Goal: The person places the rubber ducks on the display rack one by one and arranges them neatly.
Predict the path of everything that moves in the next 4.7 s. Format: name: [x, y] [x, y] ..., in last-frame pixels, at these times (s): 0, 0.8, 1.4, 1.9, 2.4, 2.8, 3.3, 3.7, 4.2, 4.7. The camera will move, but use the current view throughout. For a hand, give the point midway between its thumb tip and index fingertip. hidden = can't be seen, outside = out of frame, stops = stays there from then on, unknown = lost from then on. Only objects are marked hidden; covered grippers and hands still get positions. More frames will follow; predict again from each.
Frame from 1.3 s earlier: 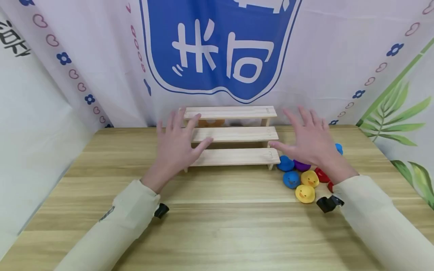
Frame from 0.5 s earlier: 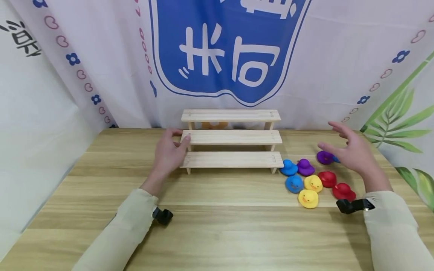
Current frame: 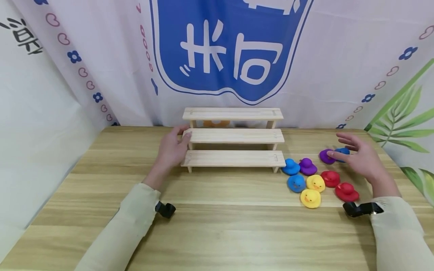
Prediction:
blue rubber duck: [342, 154] [342, 154] [342, 154] [343, 151] [341, 144] [334, 141] [324, 137] [311, 135] [294, 135] [276, 138]
right hand: [326, 140] [327, 151] [329, 151] [332, 149] [331, 141] [326, 139] [314, 135] [303, 134] [287, 134] [270, 137]

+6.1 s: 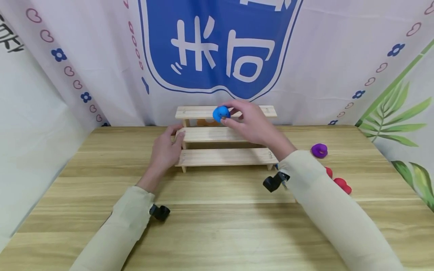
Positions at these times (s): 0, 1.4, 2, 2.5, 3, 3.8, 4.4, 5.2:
blue rubber duck: [221, 114] [197, 110] stops
right hand: [213, 115] [189, 110] [190, 108] [200, 106] [219, 108] [266, 115] [292, 117] [312, 127]

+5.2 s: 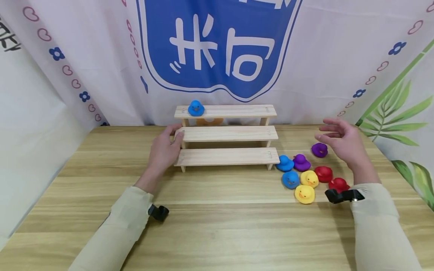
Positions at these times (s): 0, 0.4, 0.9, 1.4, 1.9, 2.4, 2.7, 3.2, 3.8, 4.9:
purple rubber duck: [319, 150] [319, 150] [320, 150] [319, 149] [319, 146] [315, 142] [310, 138] [303, 133] [293, 132] [282, 130]
right hand: [312, 126] [311, 137] [309, 143] [308, 149] [307, 145] [304, 142] [300, 138] [292, 133] [283, 133] [272, 131]

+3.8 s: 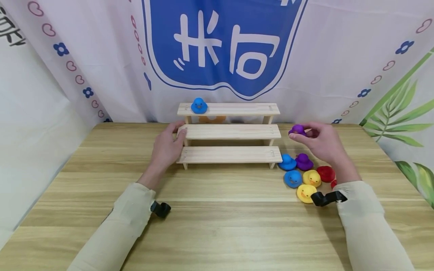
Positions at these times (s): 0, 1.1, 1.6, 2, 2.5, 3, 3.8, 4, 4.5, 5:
purple rubber duck: [297, 131] [286, 129] [272, 122] [258, 118] [244, 112] [234, 107] stops
right hand: [286, 132] [275, 130] [262, 124] [249, 118] [235, 111] [225, 106] [225, 105] [226, 105] [234, 108] [248, 112]

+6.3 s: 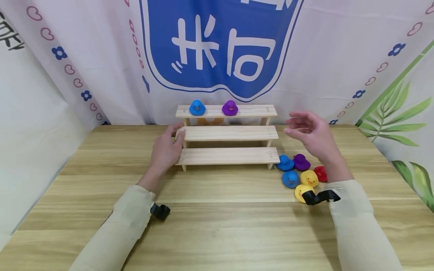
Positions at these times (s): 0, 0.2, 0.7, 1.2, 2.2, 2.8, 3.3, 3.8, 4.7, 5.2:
purple rubber duck: [301, 163] [301, 163] [301, 163] [301, 161] [297, 149] [296, 138] [293, 130] [290, 124] [273, 116] [266, 112]
right hand: [281, 121] [283, 127] [288, 141] [289, 154] [287, 148] [282, 139] [280, 129] [280, 121] [267, 114] [259, 110]

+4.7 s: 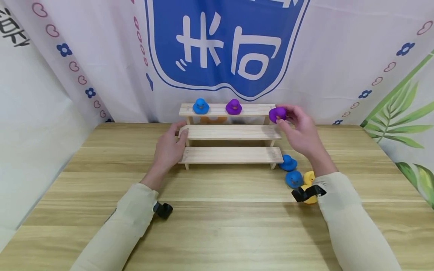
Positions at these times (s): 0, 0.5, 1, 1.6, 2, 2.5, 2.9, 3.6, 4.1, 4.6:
purple rubber duck: [277, 115] [270, 111] [267, 108] stops
right hand: [271, 113] [263, 109] [262, 106] [261, 104] [263, 104] [269, 111] [274, 119] [279, 126] [279, 137] [275, 157]

